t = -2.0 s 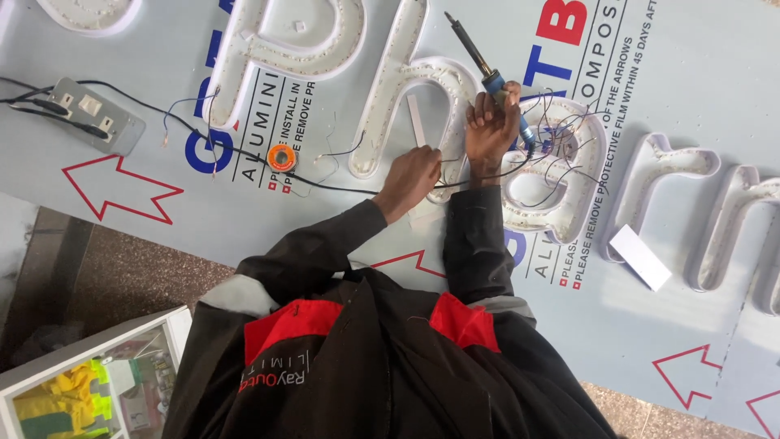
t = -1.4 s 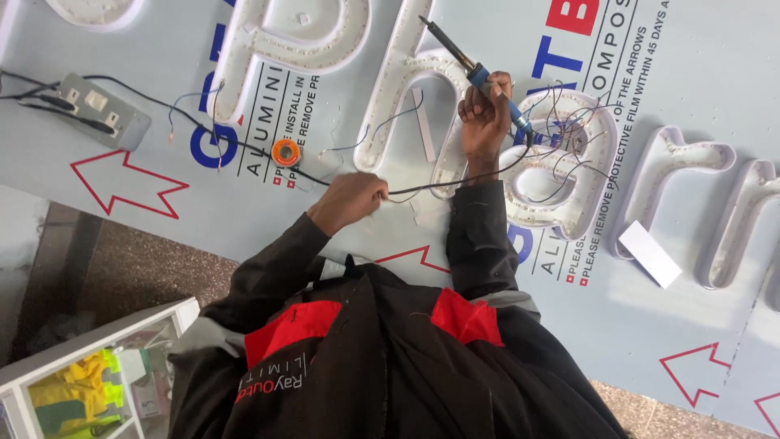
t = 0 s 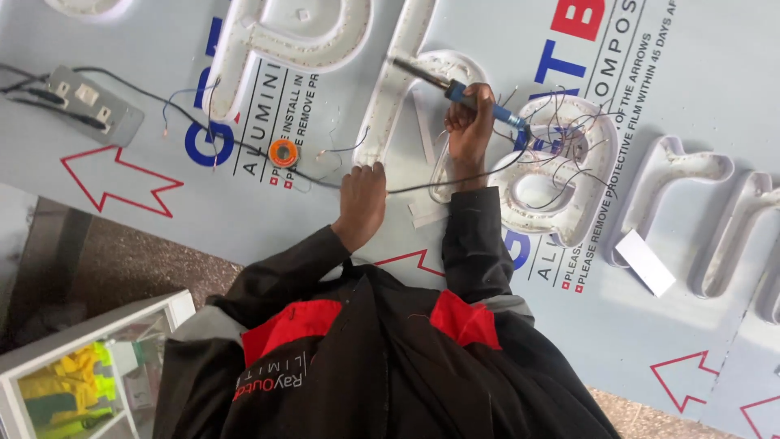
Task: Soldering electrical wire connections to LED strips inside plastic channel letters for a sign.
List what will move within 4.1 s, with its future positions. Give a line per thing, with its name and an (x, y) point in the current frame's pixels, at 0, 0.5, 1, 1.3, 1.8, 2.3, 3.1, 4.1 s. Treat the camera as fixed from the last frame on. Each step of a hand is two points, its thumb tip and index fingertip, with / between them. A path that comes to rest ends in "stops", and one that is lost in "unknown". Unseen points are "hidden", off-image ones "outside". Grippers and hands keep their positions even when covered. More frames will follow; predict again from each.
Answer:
blue-handled soldering iron: (456, 91) (441, 104) (443, 106) (442, 106) (432, 110) stops
left hand: (373, 191)/(378, 187) (380, 170)/(384, 171) (359, 135)/(354, 128) (361, 144)/(361, 143) stops
right hand: (484, 89)/(467, 97) (472, 83)/(451, 100) (474, 84)/(451, 101) (473, 85)/(452, 101) (456, 93)/(440, 109) stops

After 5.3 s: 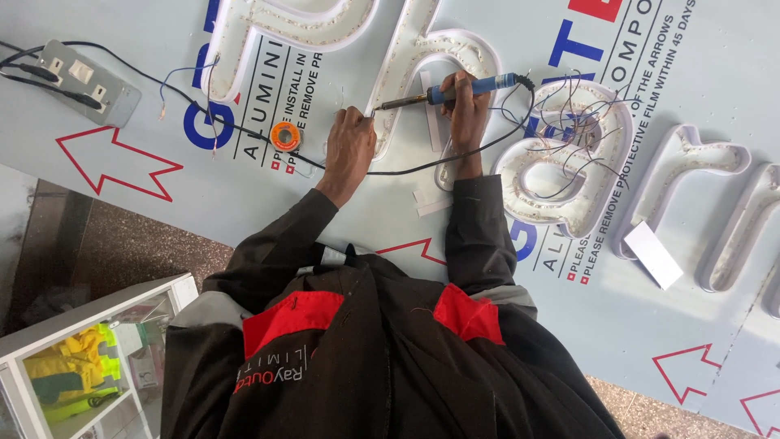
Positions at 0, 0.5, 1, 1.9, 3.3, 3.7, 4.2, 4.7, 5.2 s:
blue-handled soldering iron: (435, 95) (438, 93) (435, 94) (438, 93) (495, 111) (581, 277) (606, 220) (605, 235) (549, 173)
orange spool of solder wire: (285, 137) (285, 137) (285, 137) (285, 137) (306, 139) (296, 173) (277, 36) (212, 92) (164, 134)
left hand: (369, 126)/(368, 130) (369, 127)/(368, 130) (369, 126)/(368, 131) (369, 126)/(367, 129) (325, 151)/(303, 119) (306, 175)/(288, 160) (276, 40)/(264, 39) unknown
right hand: (462, 72)/(444, 92) (468, 70)/(448, 90) (463, 72)/(444, 93) (468, 70)/(448, 90) (530, 109)/(516, 108) (578, 285)/(573, 271) (584, 248)/(593, 239) (569, 251)/(590, 247) (530, 203)/(535, 197)

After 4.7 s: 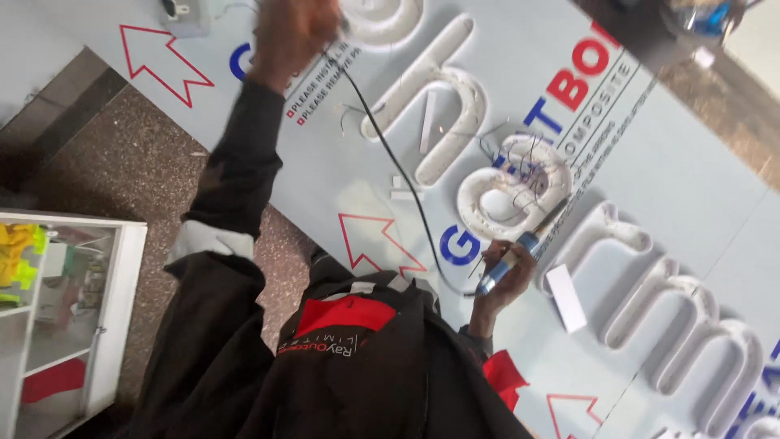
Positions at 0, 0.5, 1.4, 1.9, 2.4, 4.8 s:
blue-handled soldering iron: (526, 243) (495, 172) outside outside outside (641, 302)
orange spool of solder wire: (269, 38) (214, 58) (186, 64) (173, 4) outside (255, 133)
right hand: (497, 252)/(514, 249) (477, 192)/(482, 191) outside outside outside (652, 290)/(652, 288)

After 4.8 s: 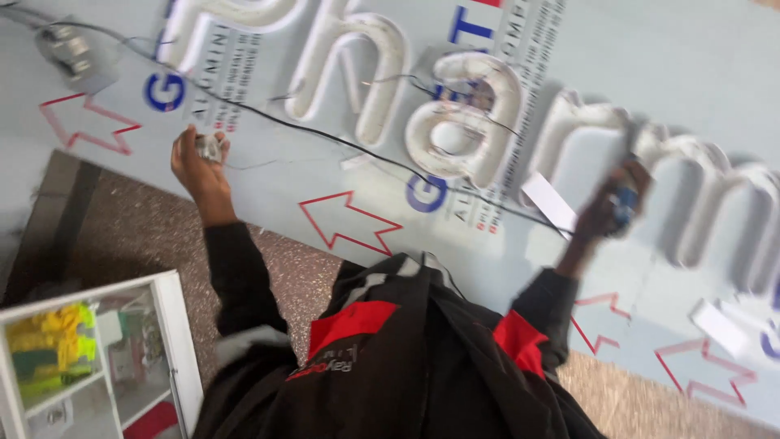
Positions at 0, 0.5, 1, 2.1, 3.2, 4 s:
blue-handled soldering iron: (625, 189) (622, 173) (573, 167) (598, 164) (569, 141) (569, 144)
orange spool of solder wire: (208, 148) hidden hidden hidden (312, 117) (348, 141)
grey double power socket box: (73, 57) (73, 57) (119, 49) (205, 112) stops
left hand: (193, 122)/(195, 130) (136, 42)/(60, 82) (160, 61)/(114, 79) (227, 112)/(170, 146) (327, 106)/(307, 113) (350, 142)/(353, 133)
right hand: (632, 173)/(634, 171) (622, 179)/(618, 179) (580, 175)/(575, 177) (623, 165)/(605, 163) (601, 126)/(575, 135) (598, 130)/(582, 135)

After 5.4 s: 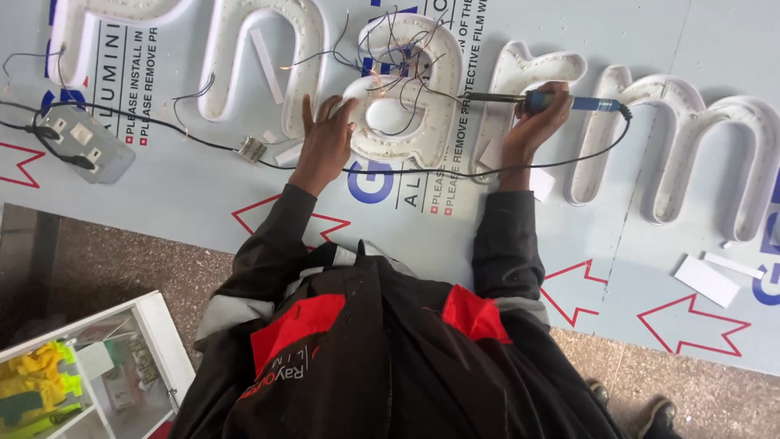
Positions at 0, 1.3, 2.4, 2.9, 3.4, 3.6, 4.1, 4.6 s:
blue-handled soldering iron: (534, 100) (524, 102) (518, 100) (514, 100) (497, 107) (504, 97) (506, 76) (517, 58)
left hand: (345, 125)/(354, 100) (420, 144)/(428, 136) (412, 158)/(418, 135) (420, 148)/(423, 146) (420, 137)/(421, 141) (426, 144)/(424, 149) (414, 148)/(417, 150) (414, 150)/(416, 153)
right hand: (565, 86)/(544, 95) (553, 81)/(534, 96) (550, 80)/(526, 95) (544, 79)/(522, 97) (523, 83)/(505, 100) (536, 78)/(517, 95) (533, 52)/(514, 69) (545, 52)/(531, 56)

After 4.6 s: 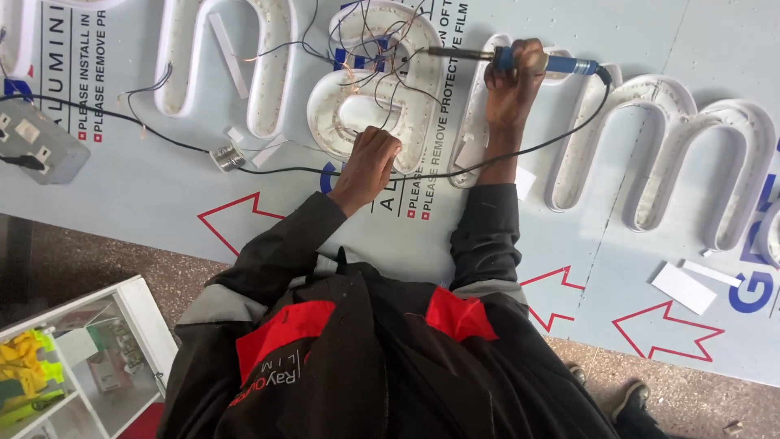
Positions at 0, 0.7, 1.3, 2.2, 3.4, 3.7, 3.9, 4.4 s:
blue-handled soldering iron: (503, 57) (458, 80) (453, 86) (454, 85) stops
left hand: (394, 151)/(396, 154) (410, 145)/(405, 146) (414, 140)/(411, 144) (411, 140)/(410, 136) (408, 142)/(406, 144) stops
right hand: (532, 53)/(518, 55) (473, 42)/(458, 67) (460, 49)/(451, 79) (460, 47)/(451, 77) (468, 49)/(457, 75) stops

